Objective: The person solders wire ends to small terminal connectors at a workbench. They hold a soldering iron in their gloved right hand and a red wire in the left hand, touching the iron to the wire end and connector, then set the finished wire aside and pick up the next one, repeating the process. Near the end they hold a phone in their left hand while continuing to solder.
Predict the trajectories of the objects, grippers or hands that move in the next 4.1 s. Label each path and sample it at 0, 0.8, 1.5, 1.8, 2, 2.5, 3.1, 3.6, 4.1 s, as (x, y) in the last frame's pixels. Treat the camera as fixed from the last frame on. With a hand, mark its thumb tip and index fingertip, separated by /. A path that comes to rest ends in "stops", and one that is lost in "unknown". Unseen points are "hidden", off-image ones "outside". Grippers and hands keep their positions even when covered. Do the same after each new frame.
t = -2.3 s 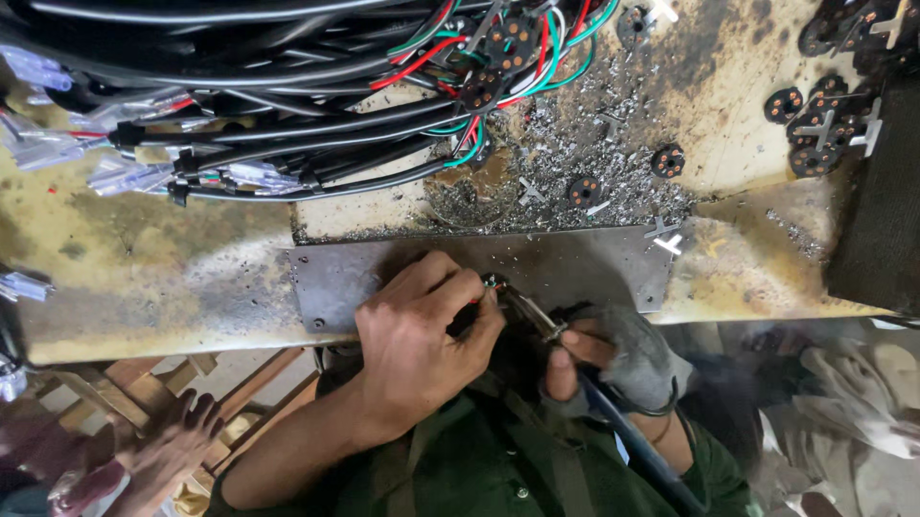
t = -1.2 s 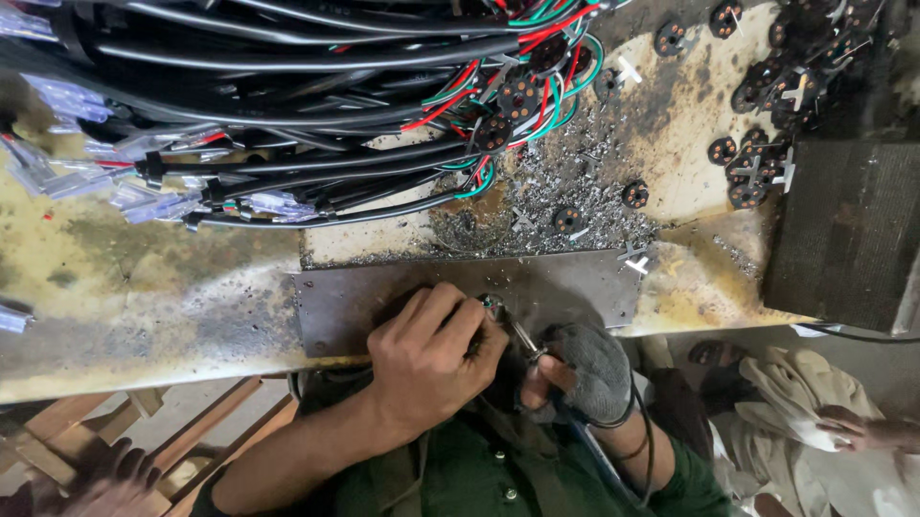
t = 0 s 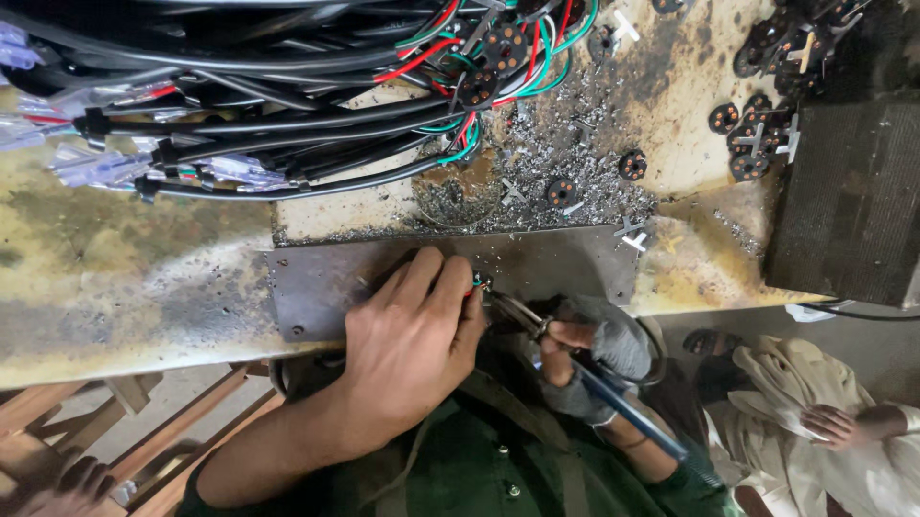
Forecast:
blue-handled soldering iron: (589, 381) (587, 382) (621, 271) (606, 335) (621, 347) (581, 347) (582, 332) (577, 331) (572, 331)
black cable with colored wire ends: (469, 287) (468, 285) (468, 282) (471, 280) (471, 279) (473, 279) (479, 274) stops
round black terminal connector: (561, 192) (561, 192) (542, 247) (534, 271) (536, 274) (521, 289) (508, 285) (507, 275) hidden
left hand: (477, 298)/(458, 296) (481, 295)/(463, 291) (478, 291)/(462, 290) (476, 291)/(460, 289) (478, 295)/(461, 291) (480, 290)/(465, 289) (481, 284)/(468, 278) stops
right hand: (555, 326)/(561, 332) (545, 358)/(560, 337) (665, 224)/(628, 225) (541, 314)/(600, 292) (556, 304)/(622, 304) (548, 321)/(575, 299) (515, 290)/(569, 274) (509, 282)/(520, 290) (515, 273)/(540, 301)

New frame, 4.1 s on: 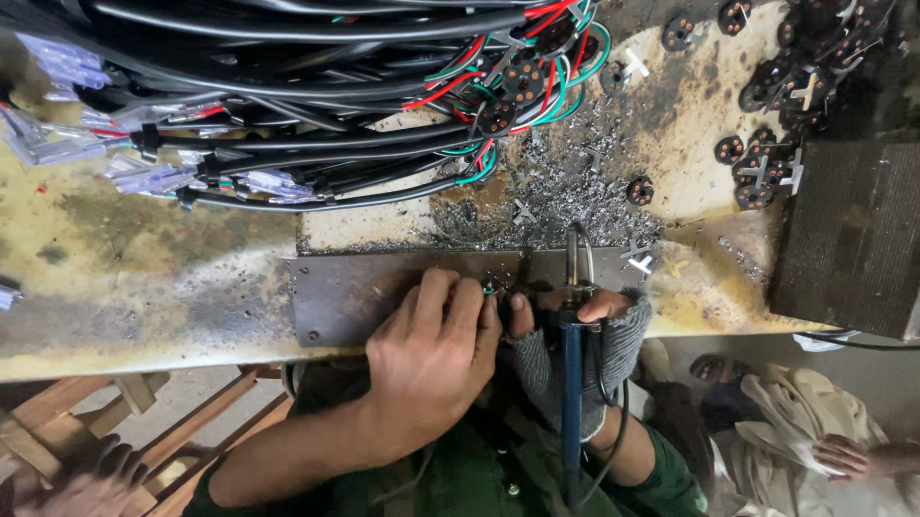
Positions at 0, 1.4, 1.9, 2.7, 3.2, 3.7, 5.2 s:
blue-handled soldering iron: (572, 352) (590, 345) (568, 348) (621, 354) (603, 353) (609, 354) (575, 362)
black cable with colored wire ends: (486, 292) (401, 31) (366, 30) stops
black cable with colored wire ends: hidden hidden hidden (465, 367) (474, 345) (472, 354) (455, 319)
left hand: (492, 300)/(475, 302) (359, 218)/(318, 128) outside (450, 393)/(447, 373) (496, 333)/(491, 334) (515, 345)/(506, 333) (486, 312)/(481, 298)
right hand: (519, 294)/(543, 322) (530, 287)/(598, 299) (567, 321)/(575, 302) (554, 316)/(615, 302) (526, 326)/(582, 298) (526, 327)/(593, 304) (528, 333)/(578, 309)

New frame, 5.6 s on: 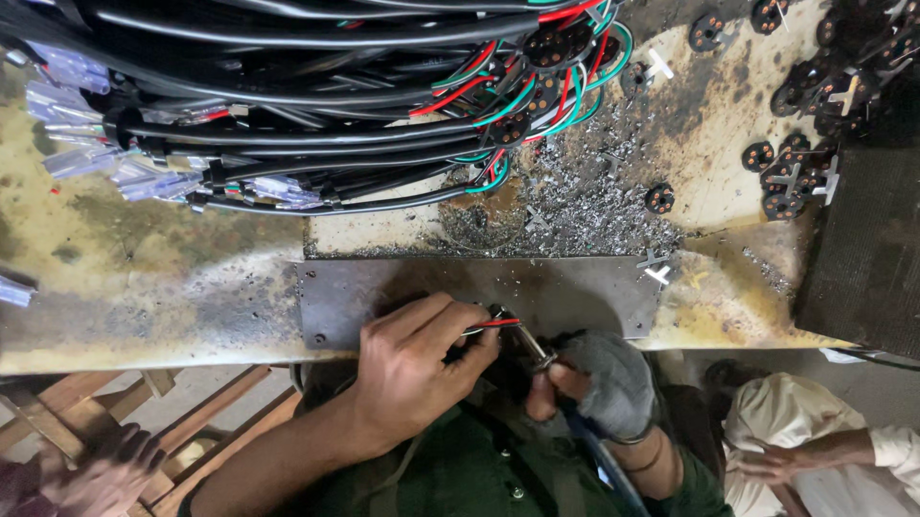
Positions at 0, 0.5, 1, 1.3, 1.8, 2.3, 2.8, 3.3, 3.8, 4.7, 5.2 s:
blue-handled soldering iron: (578, 419) (604, 408) (611, 418) (607, 428) (590, 445) (610, 419) (564, 406) (566, 407) (595, 365) (592, 356) (584, 368)
black cable with colored wire ends: (463, 335) (466, 334) (465, 333) (464, 334) (463, 334) (464, 332) (463, 332) (463, 331) (466, 331) (484, 308) (447, 301)
left hand: (488, 332)/(481, 321) (487, 340)/(477, 321) (486, 333)/(474, 321) (485, 332)/(469, 323) (484, 333)/(466, 327) (483, 331)/(466, 326) (485, 332)/(468, 326) (487, 333)/(469, 327) (480, 334)/(473, 317) (478, 310)/(475, 301) (473, 286)/(465, 289)
right hand: (554, 373)/(569, 371) (559, 365)/(566, 374) (563, 372)/(573, 373) (572, 371)/(565, 383) (562, 376)/(573, 376) (566, 363)/(576, 364) (519, 379)/(522, 368) (534, 374)/(528, 368) (516, 328)/(555, 325) (509, 306)/(573, 290) (497, 333)/(538, 308)

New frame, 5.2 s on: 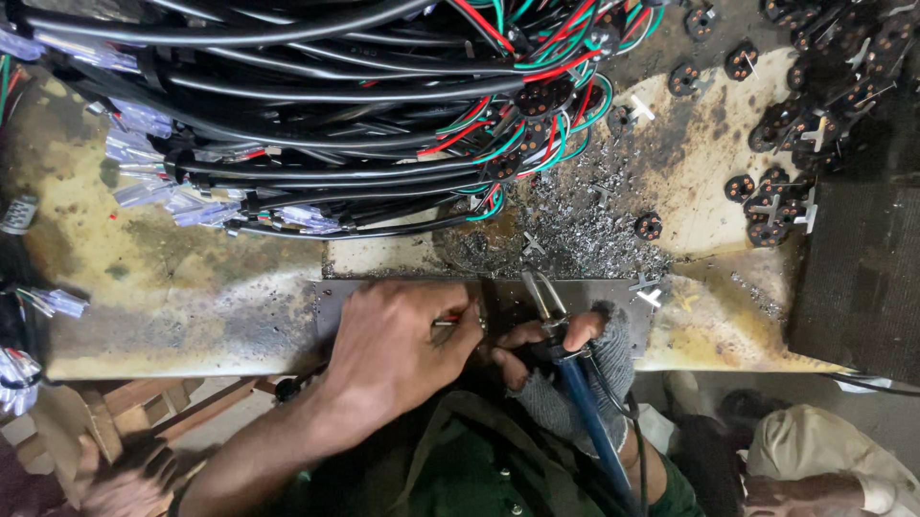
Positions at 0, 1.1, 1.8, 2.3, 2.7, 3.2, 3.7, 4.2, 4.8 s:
blue-handled soldering iron: (578, 391) (547, 410) (574, 435) (576, 432) (568, 441) (569, 436) (574, 439) (670, 298) (682, 218)
black cable with colored wire ends: (446, 325) hidden (441, 331) hidden hidden hidden hidden (438, 346) (439, 350)
left hand: (470, 311)/(463, 314) (455, 343)/(437, 343) (446, 342)/(431, 343) (445, 340)/(430, 343) (445, 339)/(431, 340) (448, 341)/(431, 343) stops
right hand: (495, 355)/(534, 332) (497, 374)/(540, 344) (541, 371)/(547, 370) (539, 383)/(547, 380) (534, 396)/(543, 392) (534, 383)/(536, 383) (547, 391)/(556, 392) (637, 246)/(692, 245) (628, 153)/(733, 100)

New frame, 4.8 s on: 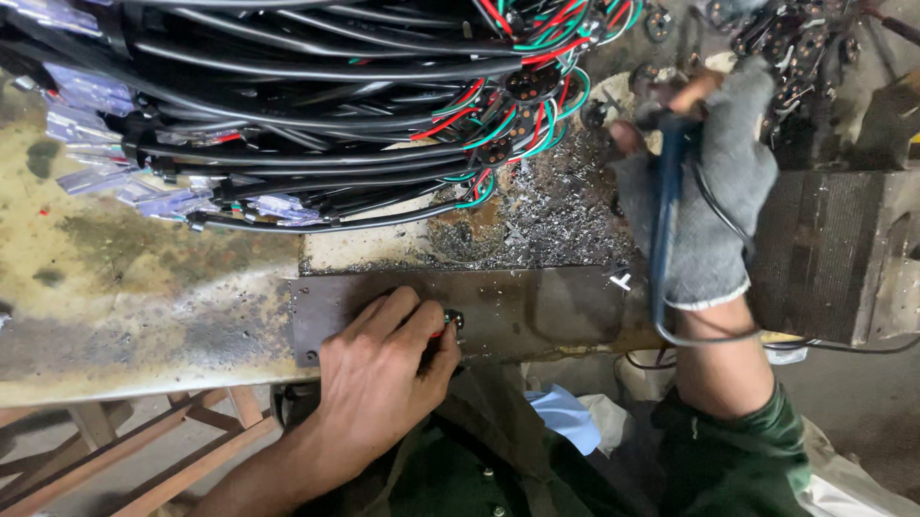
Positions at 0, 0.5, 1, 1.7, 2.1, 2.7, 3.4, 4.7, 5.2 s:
blue-handled soldering iron: (667, 194) (826, 170) (777, 215) (720, 267) (591, 343) (623, 316) (546, 351) (530, 352) (524, 344)
black cable with colored wire ends: (436, 336) (437, 337) hidden hidden hidden hidden hidden (310, 185) (317, 187)
round black terminal connector: (453, 319) (450, 317) (450, 316) (457, 310) (453, 311) (458, 310) (462, 305) (435, 281) (436, 279)
left hand: (449, 331)/(431, 336) (445, 329)/(427, 333) (446, 328)/(428, 333) (451, 317)/(435, 324) (447, 323)/(431, 326) (452, 321)/(436, 325) (455, 327)/(439, 329) outside (289, 253)/(311, 199)
right hand: (614, 135)/(715, 81) (767, 96)/(888, 56) (881, 176)/outside (714, 200)/(731, 213) (583, 291)/(591, 298) (578, 293)/(610, 268) (484, 312)/(521, 306) (470, 299)/(521, 300) (479, 299)/(513, 299)

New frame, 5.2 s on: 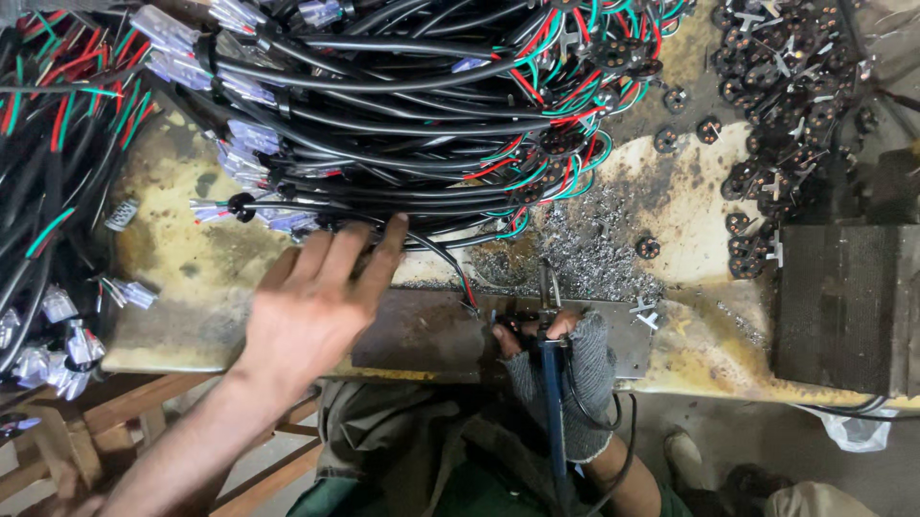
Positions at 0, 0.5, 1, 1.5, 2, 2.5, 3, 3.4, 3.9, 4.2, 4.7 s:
blue-handled soldering iron: (552, 381) (552, 381) (548, 383) (546, 382) (609, 384) (594, 388) (600, 380) (584, 383) (572, 393) (577, 392) (598, 390)
black cable with colored wire ends: (381, 223) (368, 127) (369, 142) stops
black cable with colored wire ends: hidden hidden hidden hidden (486, 384) (471, 382) (498, 373) (457, 364) (479, 272) (486, 286) (467, 357)
round black terminal connector: (505, 323) (517, 323) (508, 325) (517, 324) (518, 328) (518, 328) (518, 328) (518, 328) (520, 330) (530, 319) (508, 336)
left hand: (355, 268)/(377, 226) (408, 127)/(403, 84) (80, 319)/(51, 349) (50, 306)/(48, 312) (444, 405)/(447, 384) (483, 392)/(473, 375) (492, 372)/(504, 354) (489, 356)/(488, 343) (485, 278)/(484, 264) (500, 290)/(487, 284) (492, 353)/(493, 339)
right hand: (511, 335)/(542, 337) (548, 334)/(541, 341) (503, 339)/(542, 338) (496, 339)/(540, 335) (551, 346)/(595, 338) (519, 364)/(572, 340) (524, 360)/(572, 330) (523, 349)/(571, 339) (536, 357)/(562, 349) (554, 348)/(566, 346) (538, 366)/(601, 341)

